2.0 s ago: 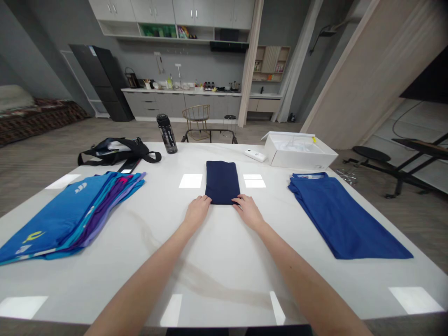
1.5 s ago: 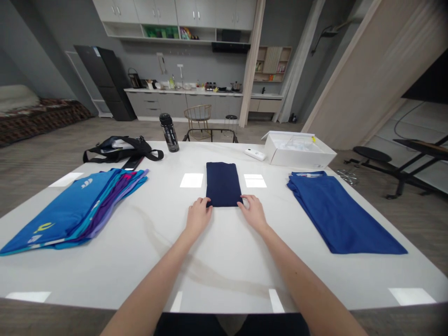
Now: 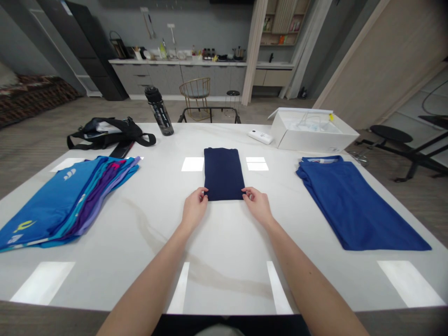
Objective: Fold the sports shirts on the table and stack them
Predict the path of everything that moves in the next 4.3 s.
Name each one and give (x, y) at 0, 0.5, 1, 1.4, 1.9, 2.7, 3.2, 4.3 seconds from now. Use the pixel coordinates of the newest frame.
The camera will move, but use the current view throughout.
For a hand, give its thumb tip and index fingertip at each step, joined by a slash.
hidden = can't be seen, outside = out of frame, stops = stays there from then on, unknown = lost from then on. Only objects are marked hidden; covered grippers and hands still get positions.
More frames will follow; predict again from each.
folded navy shirt: (224, 174) (224, 178) (223, 178) (223, 183) (230, 232) (229, 222) (286, 231) (344, 197)
left hand: (205, 197)/(208, 191) (211, 199)/(212, 188) (216, 205)/(220, 197) (217, 206)/(220, 206) (220, 248)/(222, 243) (222, 189)/(222, 186) (296, 190)/(293, 186) (325, 168)/(319, 159)
right hand: (245, 195)/(241, 192) (242, 198)/(240, 192) (237, 205)/(233, 199) (239, 205)/(234, 205) (253, 246)/(248, 243) (240, 191)/(239, 188) (321, 211)/(316, 200) (353, 168)/(352, 162)

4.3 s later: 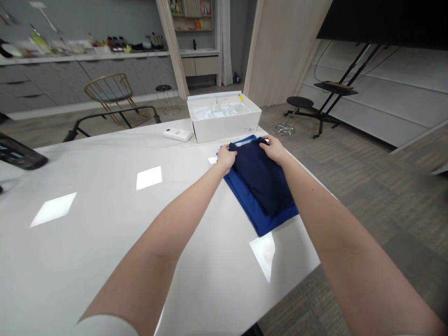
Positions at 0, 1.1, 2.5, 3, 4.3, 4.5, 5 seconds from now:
blue Yantai Marathon T-shirt: hidden hidden outside outside (80, 265) (94, 251) (132, 209)
left hand: (237, 153)/(232, 144) (220, 226)/(224, 222) outside outside (69, 271)/(64, 283) (89, 257)/(87, 251) (125, 203)/(128, 189)
right hand: (260, 144)/(260, 139) (229, 214)/(227, 214) outside outside (136, 256)/(145, 246) (142, 241)/(153, 236) (148, 222)/(149, 219)

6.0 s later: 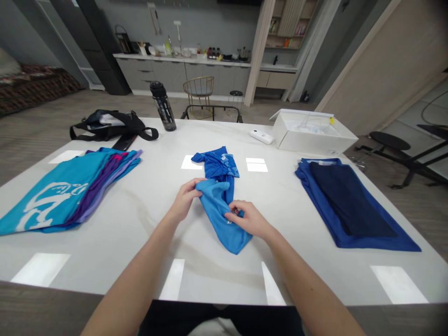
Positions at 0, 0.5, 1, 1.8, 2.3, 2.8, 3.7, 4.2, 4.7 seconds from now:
blue Yantai Marathon T-shirt: (221, 197) (218, 205) (220, 188) (221, 189) (221, 196) (221, 198) (221, 209) (222, 223) (222, 231)
left hand: (202, 191)/(203, 190) (209, 216)/(211, 204) (190, 175)/(189, 175) (175, 180)/(180, 177) (173, 221)/(177, 217) (187, 213)/(184, 201) (162, 242)/(163, 228) (155, 260)/(160, 251) (154, 280)/(158, 262)
right hand: (225, 215)/(228, 217) (226, 229)/(224, 215) (255, 188)/(255, 185) (272, 203)/(274, 206) (285, 228)/(282, 223) (260, 222)/(267, 221) (280, 241)/(287, 250) (293, 259)/(293, 259) (300, 282)/(304, 278)

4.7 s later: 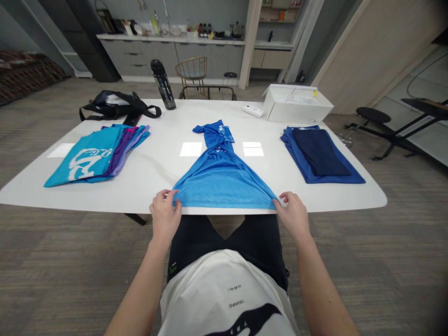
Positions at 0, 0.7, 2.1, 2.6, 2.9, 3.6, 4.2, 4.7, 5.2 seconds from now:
left hand: (177, 200)/(178, 191) (218, 149)/(222, 150) (172, 132)/(172, 132) (208, 126)/(208, 125) (216, 124)/(211, 129) (216, 114)/(212, 115) (195, 127)/(193, 126) (182, 134)/(183, 133) unknown
right hand: (276, 199)/(280, 198) (225, 149)/(223, 150) (261, 132)/(263, 134) (243, 128)/(242, 128) (234, 125)/(233, 129) (230, 120)/(232, 117) (255, 127)/(261, 126) (273, 134)/(275, 134) (262, 130)/(267, 134)

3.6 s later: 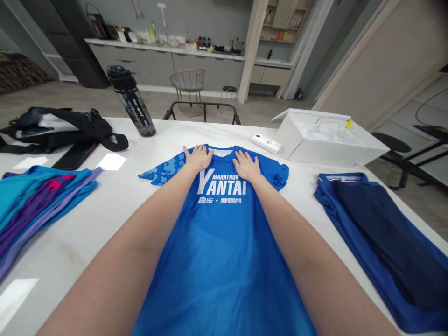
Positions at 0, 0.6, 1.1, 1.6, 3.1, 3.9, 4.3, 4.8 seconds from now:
blue Yantai Marathon T-shirt: (223, 233) (221, 247) (222, 264) (224, 255) (220, 237) (221, 232) (221, 240) (220, 248)
left hand: (212, 151)/(208, 149) (179, 173)/(176, 167) (151, 191)/(156, 185) unknown
right hand: (234, 159)/(236, 152) (274, 175)/(281, 171) (305, 191)/(306, 190) (287, 186)/(292, 188) (233, 159)/(236, 154) (246, 156)/(250, 152) (275, 165)/(278, 165) (248, 184)/(253, 171)

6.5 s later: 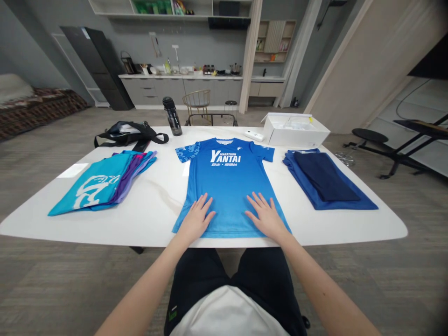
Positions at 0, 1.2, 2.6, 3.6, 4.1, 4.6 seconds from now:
left hand: (213, 212)/(212, 198) (208, 205)/(205, 191) (211, 219)/(210, 203) (215, 193)/(214, 182) (211, 171)/(207, 164) (211, 164)/(207, 159)
right hand: (246, 212)/(247, 197) (253, 206)/(255, 193) (257, 219)/(258, 204) (244, 186)/(246, 177) (244, 164)/(249, 160) (246, 160)/(251, 156)

